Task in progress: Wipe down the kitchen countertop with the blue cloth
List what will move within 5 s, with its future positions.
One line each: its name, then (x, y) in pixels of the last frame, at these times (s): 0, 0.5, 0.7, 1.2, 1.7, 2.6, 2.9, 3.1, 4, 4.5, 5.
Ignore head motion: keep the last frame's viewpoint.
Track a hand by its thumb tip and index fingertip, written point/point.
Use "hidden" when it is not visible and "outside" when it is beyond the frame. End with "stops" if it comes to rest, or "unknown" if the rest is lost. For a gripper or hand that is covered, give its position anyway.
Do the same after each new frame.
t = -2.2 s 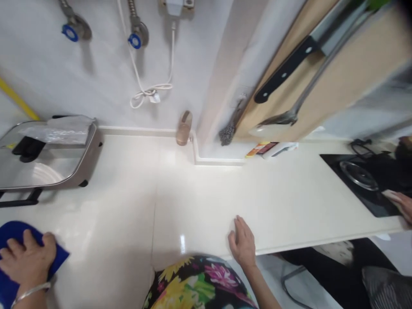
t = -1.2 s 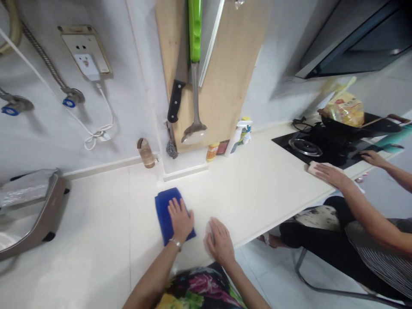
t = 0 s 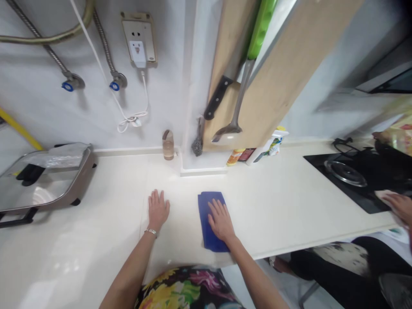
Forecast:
blue cloth: (214, 221) (256, 220) (260, 210) (247, 186) (232, 197) (236, 239) (249, 228) (245, 219) (178, 204) (169, 184) (170, 191)
left hand: (167, 201)/(163, 192) (168, 200)/(164, 191) (168, 200)/(163, 190) (168, 200)/(164, 190) (168, 200)/(163, 191) (141, 202)/(137, 194) (135, 204)/(130, 195) stops
right hand: (210, 216)/(209, 203) (252, 213)/(254, 202) (256, 202)/(260, 194) (245, 180)/(249, 174) (228, 191)/(230, 182) (234, 236)/(228, 221) (245, 223)/(243, 210) (240, 212)/(241, 201) (171, 204)/(170, 190) (164, 182)/(165, 172) (165, 188)/(166, 177)

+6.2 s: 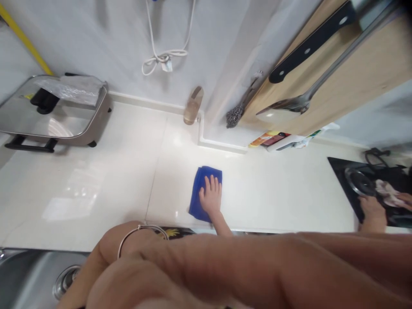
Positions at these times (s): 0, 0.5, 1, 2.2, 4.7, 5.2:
blue cloth: (205, 194) (206, 194) (205, 195) (212, 194) (219, 179) (237, 209)
right hand: (203, 189)/(207, 178) (204, 190)/(207, 178) (217, 190)/(222, 182) (224, 186)/(221, 181) (210, 177)/(214, 166) (231, 209)/(234, 196)

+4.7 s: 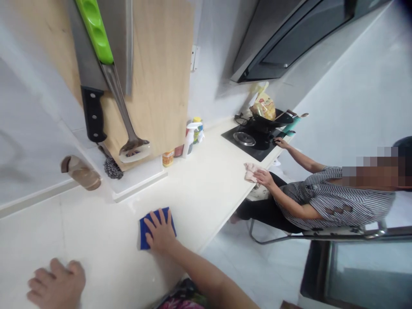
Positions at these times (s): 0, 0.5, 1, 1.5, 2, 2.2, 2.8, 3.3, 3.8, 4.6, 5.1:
blue cloth: (156, 228) (191, 239) (215, 201) (195, 177) (172, 197) (156, 226) (184, 250) (141, 228) (60, 278) outside outside
right hand: (145, 236)/(145, 219) (186, 244)/(182, 228) (209, 200)/(210, 191) (189, 174)/(193, 168) (165, 197)/(166, 187) (147, 230)/(146, 215) (182, 256)/(170, 246) (132, 233)/(134, 217) (42, 295)/(43, 273) outside outside

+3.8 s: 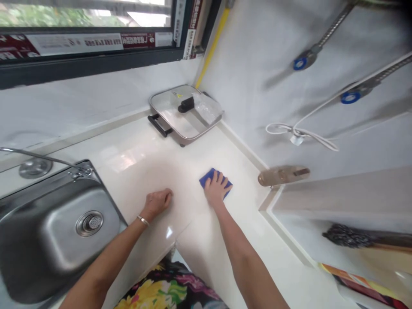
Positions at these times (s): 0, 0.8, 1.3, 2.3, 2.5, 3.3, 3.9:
blue cloth: (216, 184) (207, 257) (203, 256) (127, 193) (134, 195) (200, 231) (165, 230)
left hand: (168, 195)/(170, 195) (142, 230)/(146, 224) outside outside outside outside outside
right hand: (210, 179)/(216, 172) (201, 265)/(194, 248) (196, 261)/(188, 245) (114, 196)/(112, 183) (124, 199)/(122, 186) (194, 235)/(192, 219) (155, 231)/(154, 215)

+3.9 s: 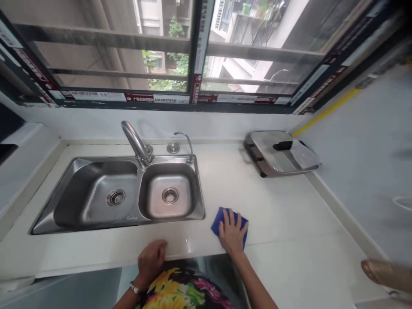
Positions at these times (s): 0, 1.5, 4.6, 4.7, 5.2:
blue cloth: (230, 227) (203, 155) (234, 149) (235, 149) (245, 169)
right hand: (222, 223)/(224, 210) (196, 154)/(194, 148) (231, 149)/(235, 144) (231, 150)/(235, 145) (241, 171)/(244, 164)

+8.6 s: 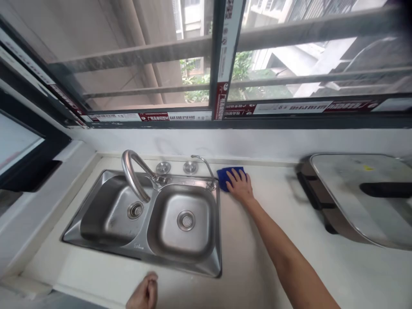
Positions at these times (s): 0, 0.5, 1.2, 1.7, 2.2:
blue cloth: (232, 179) (239, 230) outside (169, 302) (122, 288)
left hand: (150, 282)/(155, 278) (152, 285)/(158, 279) (154, 290)/(161, 284) outside outside
right hand: (227, 183)/(227, 172) (236, 235)/(232, 219) outside/(227, 296) outside/(158, 290) (121, 297)/(111, 280)

